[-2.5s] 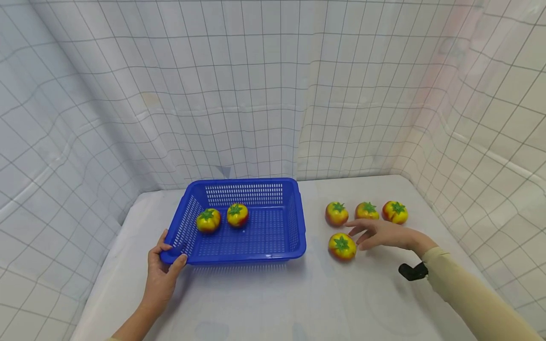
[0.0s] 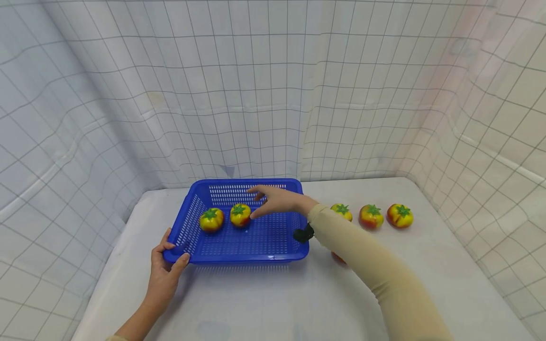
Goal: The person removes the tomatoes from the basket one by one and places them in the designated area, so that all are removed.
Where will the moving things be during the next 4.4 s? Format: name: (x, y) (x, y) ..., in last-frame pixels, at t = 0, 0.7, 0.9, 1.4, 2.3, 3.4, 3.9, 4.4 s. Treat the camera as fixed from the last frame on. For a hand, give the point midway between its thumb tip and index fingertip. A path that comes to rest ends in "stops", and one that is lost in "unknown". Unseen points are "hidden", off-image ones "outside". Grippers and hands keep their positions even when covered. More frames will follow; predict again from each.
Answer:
right hand: (240, 205) (235, 205) (234, 206) (235, 209) (231, 213) (231, 214) (231, 212) (234, 207)

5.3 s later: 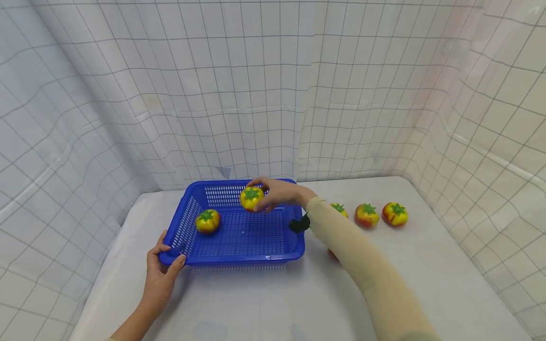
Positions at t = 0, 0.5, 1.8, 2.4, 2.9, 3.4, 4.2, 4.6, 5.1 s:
yellow-red tomato: (252, 198) (265, 196) (302, 193) (318, 201) (335, 206) (349, 213) (370, 229) (376, 235) (377, 242)
right hand: (243, 199) (254, 195) (292, 192) (309, 199) (326, 205) (342, 212) (363, 228) (369, 233) (370, 240)

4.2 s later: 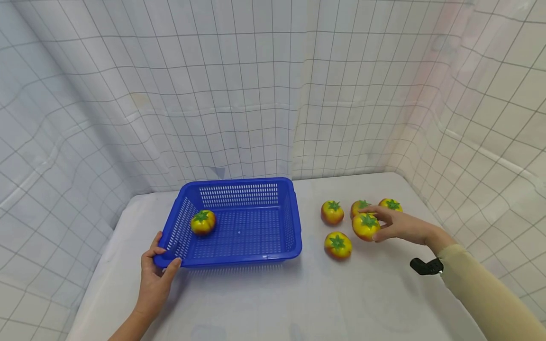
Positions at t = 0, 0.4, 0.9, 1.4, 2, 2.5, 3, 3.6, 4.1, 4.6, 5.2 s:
yellow-red tomato: (366, 225) (372, 231) (373, 238) (374, 240) stops
right hand: (358, 225) (365, 230) (366, 237) (366, 238) (366, 238) (366, 238) (365, 238) (366, 238) (374, 235) (365, 217) (315, 198)

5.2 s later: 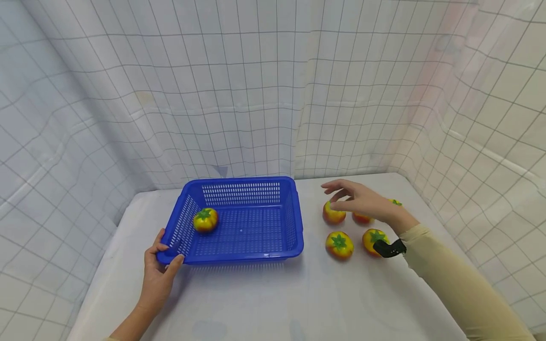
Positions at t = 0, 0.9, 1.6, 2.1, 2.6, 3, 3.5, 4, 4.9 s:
right hand: (317, 197) (247, 194) (226, 198) (216, 203) (211, 208) (208, 210) (201, 213) (200, 217) (198, 219)

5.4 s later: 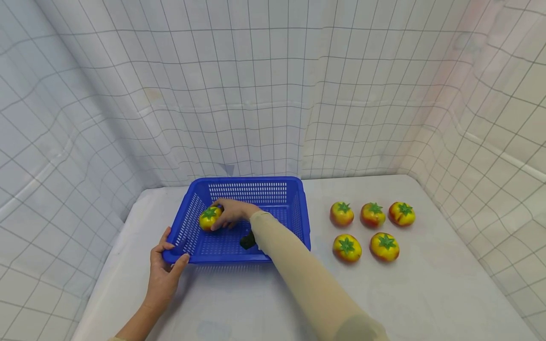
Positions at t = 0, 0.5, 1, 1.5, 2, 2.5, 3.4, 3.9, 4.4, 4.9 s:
yellow-red tomato: (211, 219) (211, 213) (220, 202) (240, 194) (273, 194) (310, 194) (371, 203) (403, 213) (417, 227) (418, 237)
right hand: (203, 218) (204, 213) (213, 201) (232, 194) (265, 193) (302, 193) (362, 202) (394, 212) (408, 226) (408, 237)

